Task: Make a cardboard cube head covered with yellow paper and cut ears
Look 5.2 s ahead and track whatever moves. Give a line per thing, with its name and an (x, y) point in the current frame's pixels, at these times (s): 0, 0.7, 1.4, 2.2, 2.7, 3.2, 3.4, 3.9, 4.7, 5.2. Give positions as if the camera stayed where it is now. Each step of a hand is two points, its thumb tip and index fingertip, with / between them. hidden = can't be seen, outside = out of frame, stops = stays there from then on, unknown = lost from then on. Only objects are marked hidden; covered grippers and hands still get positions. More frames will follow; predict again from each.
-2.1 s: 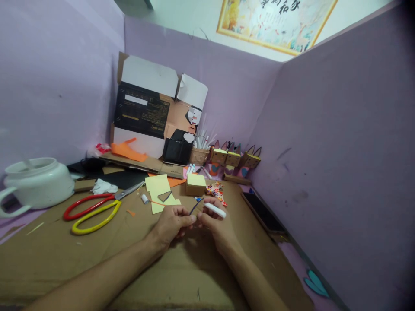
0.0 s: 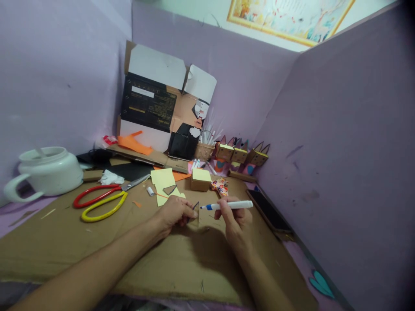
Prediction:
white marker with blue tip: (228, 206) (226, 205) (226, 206) (224, 209) (224, 210) (232, 212) (231, 212) (226, 214) (228, 216) (226, 218)
right hand: (222, 201)/(217, 205) (221, 202)/(216, 204) (219, 201)/(215, 206) (218, 204)/(215, 211) (218, 206)/(215, 211) (227, 208)/(220, 210) (225, 209)/(219, 210) (219, 211)/(214, 214) (220, 211)/(216, 217) (219, 213)/(215, 220)

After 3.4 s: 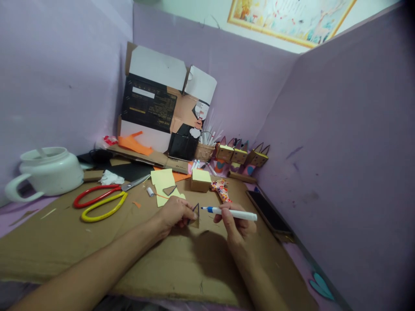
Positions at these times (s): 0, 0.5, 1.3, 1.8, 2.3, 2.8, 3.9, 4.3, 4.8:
white marker with blue tip: (230, 213) (225, 214) (227, 217) (226, 219) (226, 219) (227, 215) (228, 215) (226, 216) (224, 221)
right hand: (225, 210)/(219, 211) (219, 212)/(214, 215) (220, 212)/(216, 218) (219, 214)/(215, 221) (219, 215)/(215, 222) (218, 215)/(214, 211) (219, 214)/(215, 210) (218, 214)/(214, 214) (216, 217)/(213, 222)

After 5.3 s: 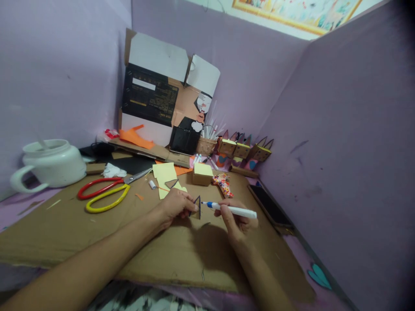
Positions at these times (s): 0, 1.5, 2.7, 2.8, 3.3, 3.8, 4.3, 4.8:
right hand: (222, 207)/(219, 208) (218, 209)/(215, 213) (224, 207)/(220, 209) (222, 207)/(219, 206) (217, 209)/(214, 206) (221, 207)/(217, 206) (217, 210)/(214, 216) (225, 203)/(220, 207)

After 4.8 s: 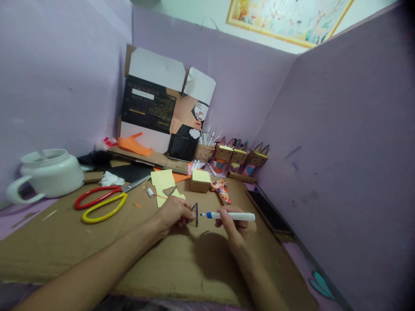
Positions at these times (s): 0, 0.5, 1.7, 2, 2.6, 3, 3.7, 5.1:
white marker with blue tip: (229, 216) (228, 216) (226, 217) (230, 213) (217, 211) (230, 207) (232, 215) (222, 218)
cardboard triangle ear with dark outline: (195, 213) (194, 216) (195, 216) (195, 216) (201, 218) (206, 209) (200, 207) (202, 207)
left hand: (195, 217)/(192, 218) (196, 218)/(195, 219) (197, 218)/(194, 219) (196, 218)/(193, 218) (200, 224)/(200, 223) (203, 217)/(201, 224) (200, 211)/(194, 219) (201, 213)/(197, 221)
right hand: (223, 212)/(218, 216) (221, 214)/(215, 212) (219, 214)/(213, 217) (224, 210)/(219, 208) (206, 216)/(208, 203) (217, 206)/(222, 195) (224, 211)/(219, 208) (212, 216)/(208, 213)

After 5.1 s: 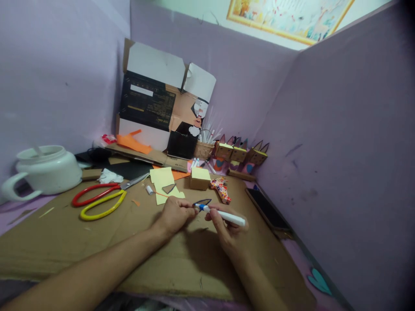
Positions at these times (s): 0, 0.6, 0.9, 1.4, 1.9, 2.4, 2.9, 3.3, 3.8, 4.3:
white marker with blue tip: (222, 214) (227, 212) (226, 212) (231, 209) (238, 207) (235, 208) (231, 208) (241, 207) (231, 208) (242, 206)
right hand: (212, 213)/(208, 209) (219, 208)/(213, 207) (217, 208)/(212, 205) (222, 204)/(217, 204) (229, 201)/(224, 203) (228, 201)/(223, 202) (222, 204)/(218, 204) (232, 199)/(228, 200) (223, 203)/(218, 203) (232, 199)/(229, 196)

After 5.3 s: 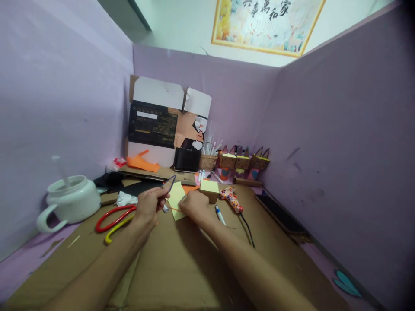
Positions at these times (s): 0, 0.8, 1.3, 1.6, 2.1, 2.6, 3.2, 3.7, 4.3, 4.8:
cardboard triangle ear with dark outline: (169, 185) (202, 201) (200, 204) (204, 205) (206, 207) (208, 207) (205, 207) (204, 210) (208, 216) (204, 211)
left hand: (170, 189)/(168, 196) (204, 205)/(201, 212) (204, 207)/(200, 213) (205, 208)/(200, 217) (209, 213)/(203, 223) (211, 214)/(205, 222) (207, 213)/(207, 212) (208, 217)/(209, 215) (206, 219)/(205, 223) (209, 216)/(209, 214)

